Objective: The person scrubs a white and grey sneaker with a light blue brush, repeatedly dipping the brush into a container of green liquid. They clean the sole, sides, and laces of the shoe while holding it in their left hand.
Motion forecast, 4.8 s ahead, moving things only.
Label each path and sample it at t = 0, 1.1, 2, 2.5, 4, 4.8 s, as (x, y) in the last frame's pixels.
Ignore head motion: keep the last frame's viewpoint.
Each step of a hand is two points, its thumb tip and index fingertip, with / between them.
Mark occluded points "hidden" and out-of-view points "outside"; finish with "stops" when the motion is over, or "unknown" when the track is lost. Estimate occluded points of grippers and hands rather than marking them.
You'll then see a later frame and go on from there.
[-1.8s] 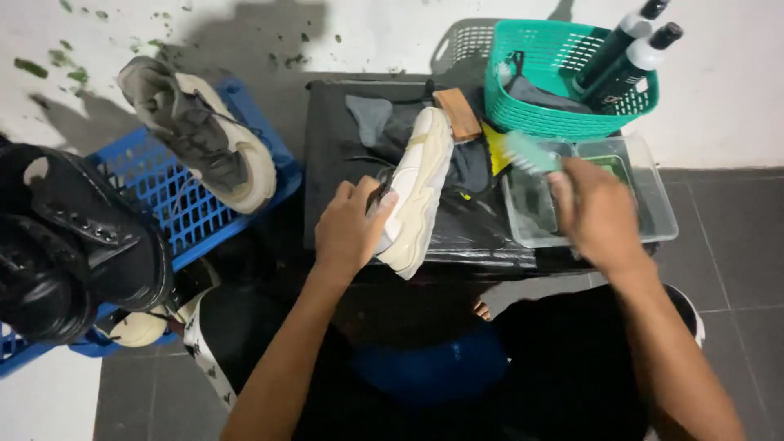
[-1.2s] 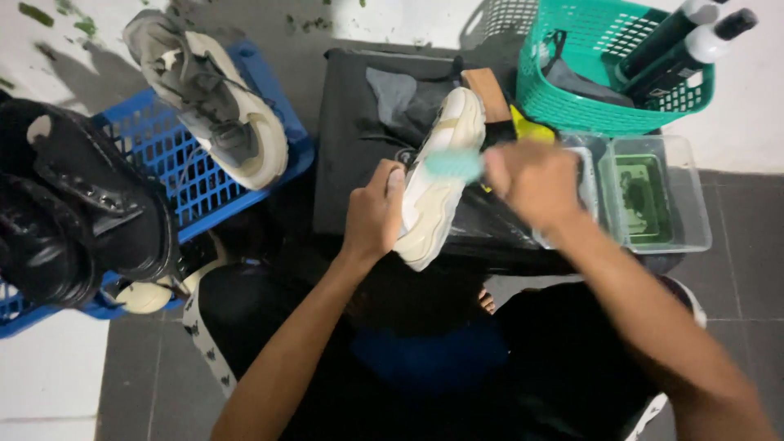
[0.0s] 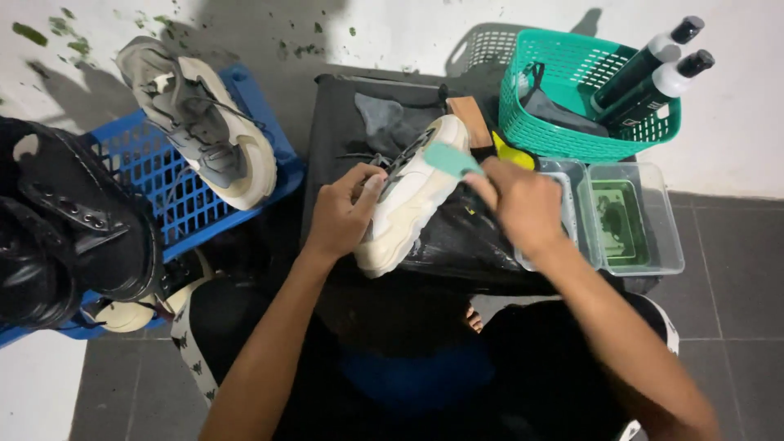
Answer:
light blue scrub brush: (458, 164) (451, 177) (425, 219) (451, 195) (433, 215) (442, 188)
left hand: (377, 178)/(387, 180) (380, 179)/(392, 158) (378, 177)/(399, 166) (385, 180)/(394, 161) (393, 182)/(400, 170) (402, 192)/(397, 162)
right hand: (467, 180)/(487, 180) (465, 188)/(482, 182) (427, 233)/(452, 226) (459, 201)/(477, 190) (443, 176)/(468, 191) (459, 161)/(480, 181)

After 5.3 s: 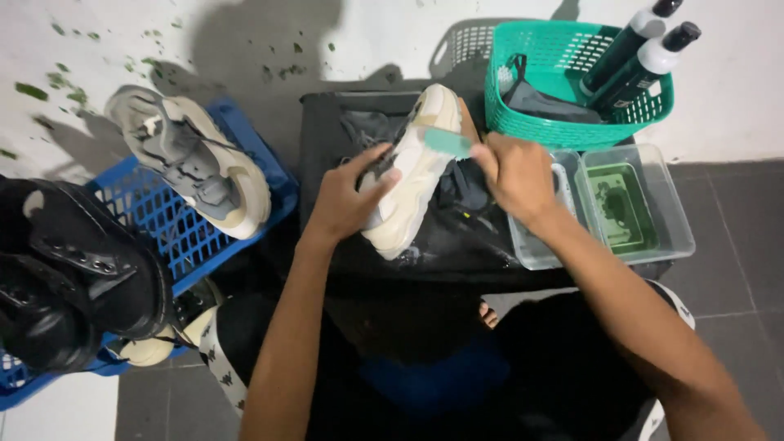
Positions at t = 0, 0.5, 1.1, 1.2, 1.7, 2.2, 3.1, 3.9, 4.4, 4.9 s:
white and grey sneaker: (409, 174) (423, 176) (442, 167) (439, 167) (411, 204) (407, 205) (404, 209) (399, 211) (396, 203) (399, 203)
light blue scrub brush: (452, 145) (462, 137) (511, 123) (510, 124) (428, 161) (453, 125) (435, 161) (430, 148) (411, 235) (434, 204)
left hand: (398, 178)/(393, 151) (413, 149)/(406, 153) (386, 137)/(347, 147) (409, 148)/(398, 146) (418, 200)/(393, 158) (413, 196)/(392, 157) (412, 201)/(391, 157) (410, 194)/(390, 158) (403, 180)/(391, 155) (404, 178)/(392, 151)
right hand: (471, 148)/(497, 164) (420, 167)/(438, 169) (441, 142)/(449, 147) (435, 146)/(447, 149) (453, 190)/(438, 140) (467, 176)/(452, 137) (453, 183)/(459, 175) (458, 184)/(442, 148) (454, 258)/(427, 232) (467, 217)/(448, 197)

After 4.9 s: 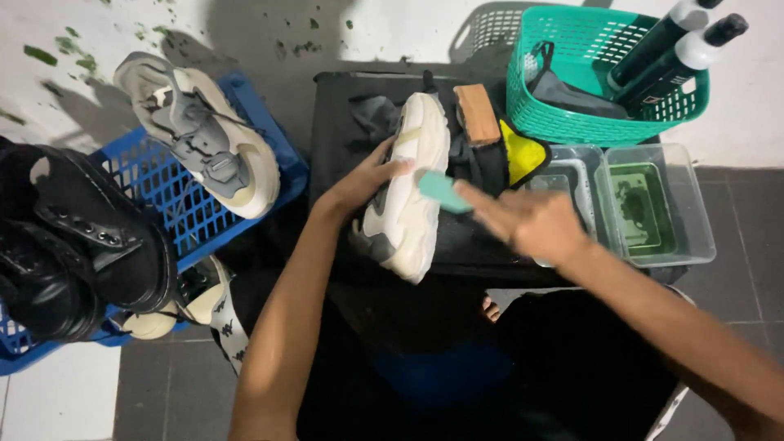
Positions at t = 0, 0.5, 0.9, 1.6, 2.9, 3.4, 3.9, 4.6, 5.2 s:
white and grey sneaker: (408, 190) (408, 189) (402, 185) (408, 176) (431, 190) (450, 175) (427, 188) (412, 195) (408, 202)
light blue scrub brush: (446, 192) (436, 180) (449, 156) (433, 112) (465, 65) (496, 79) (482, 93) (495, 117) (574, 183)
left hand: (415, 164)/(403, 135) (409, 165)/(397, 136) (409, 171)/(397, 133) (420, 172)/(389, 104) (426, 168)/(436, 165) (393, 148)/(423, 143) (398, 126)/(428, 138) (439, 164)/(417, 148) (426, 172)/(420, 167)
right hand: (480, 208)/(461, 186) (471, 214)/(448, 189) (477, 193)/(462, 154) (459, 163)/(438, 122) (492, 107)/(471, 60) (507, 127)/(504, 83) (498, 130)/(481, 89) (521, 151)/(505, 132) (590, 208)/(587, 182)

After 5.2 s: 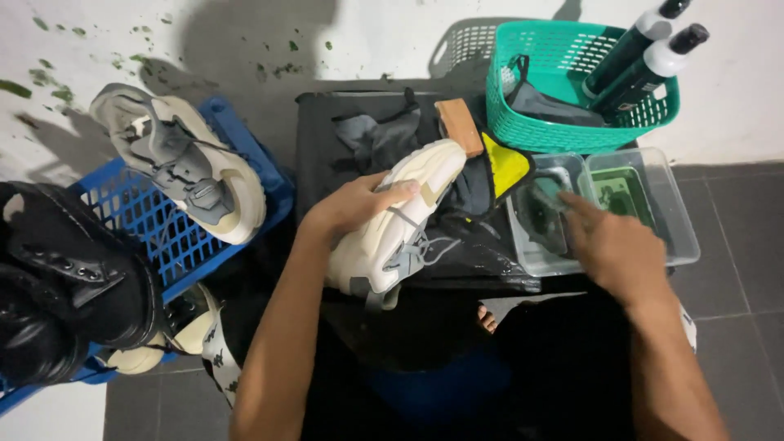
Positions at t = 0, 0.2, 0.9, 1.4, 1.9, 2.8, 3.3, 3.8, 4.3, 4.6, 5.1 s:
light blue scrub brush: (555, 196) (570, 163) (467, 133) (455, 123) (419, 141) (443, 147) (457, 128) (469, 121) (454, 134) (455, 139) (467, 143)
left hand: (410, 192)/(405, 185) (409, 189)/(405, 186) (399, 179)/(393, 164) (410, 202)/(402, 183) (413, 206)/(402, 178) (400, 206)/(402, 197) (401, 208)/(403, 194) (387, 202)/(396, 195) (401, 210)/(408, 206) (400, 201)/(405, 194) (402, 217)/(406, 176)
right hand: (572, 220)/(568, 194) (594, 195)/(586, 161) (486, 172)/(473, 136) (474, 153)/(470, 137) (439, 164)/(471, 178) (475, 120)/(493, 160) (502, 119)/(509, 161) (502, 128)/(500, 164) (493, 129)/(498, 171) (498, 133)/(510, 169) (505, 139)/(514, 175)

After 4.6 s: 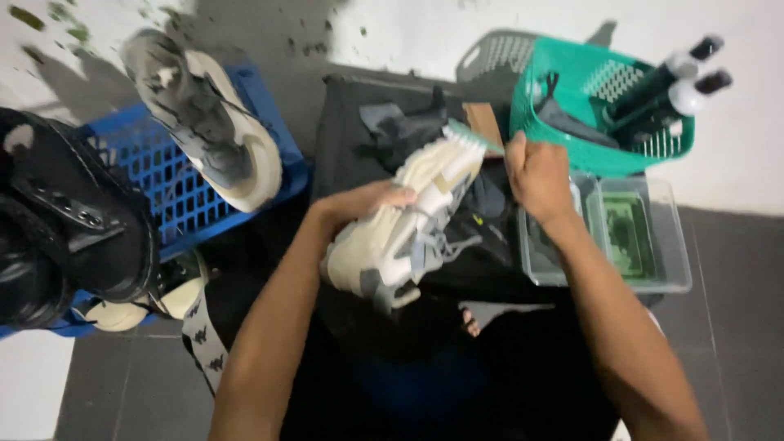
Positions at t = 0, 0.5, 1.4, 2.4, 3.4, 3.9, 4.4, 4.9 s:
white and grey sneaker: (402, 220) (400, 223) (407, 217) (418, 215) (411, 216) (418, 210) stops
light blue scrub brush: (474, 138) (484, 145) (491, 149) (470, 168) (486, 160) (474, 165) (571, 210) (577, 184)
left hand: (411, 193)/(414, 188) (415, 207)/(420, 169) (416, 200)/(403, 172) (425, 177)/(422, 164) (388, 204)/(387, 189) (384, 193)/(384, 182) (380, 194)/(381, 181) (379, 193)/(382, 175)
right hand: (518, 139)/(522, 175) (522, 146)/(524, 182) (527, 147)/(523, 188) (503, 161)/(518, 191) (522, 135)/(544, 173) (509, 159)/(522, 183) (590, 241)/(596, 245) (599, 208)/(608, 207)

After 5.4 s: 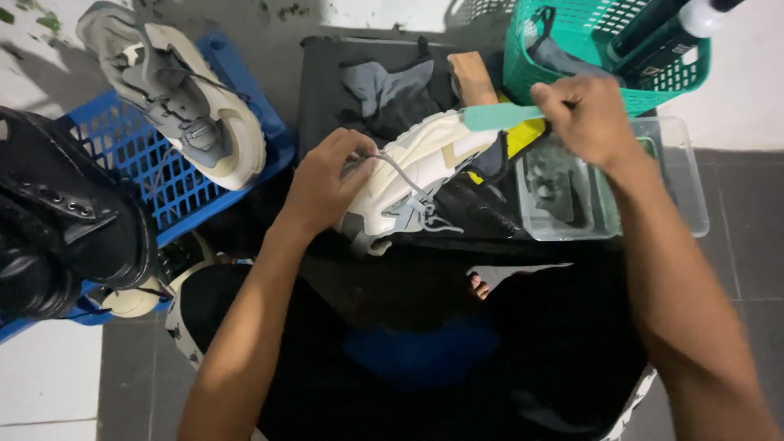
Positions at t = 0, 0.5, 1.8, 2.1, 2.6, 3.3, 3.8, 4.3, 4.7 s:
white and grey sneaker: (410, 178) (414, 176) (418, 171) (421, 171) (418, 153) (416, 143) (424, 140) (423, 143) (425, 163)
light blue scrub brush: (505, 116) (471, 135) (489, 126) (473, 152) (495, 112) (498, 85) (494, 57) (477, 71) (451, 77)
left hand: (372, 164)/(373, 156) (367, 154)/(366, 153) (380, 158)/(365, 173) (426, 218)/(398, 108) (398, 207)/(387, 112) (379, 180)/(386, 100) (382, 173)/(392, 131) (385, 171)/(393, 121) (393, 183)/(403, 141)
right hand: (539, 91)/(563, 126) (504, 117)/(530, 149) (518, 98)/(542, 135) (500, 124)/(533, 157) (531, 96)/(550, 135) (535, 79)/(547, 129) (496, 100)/(514, 98) (515, 119)/(499, 44) (495, 140)/(459, 70)

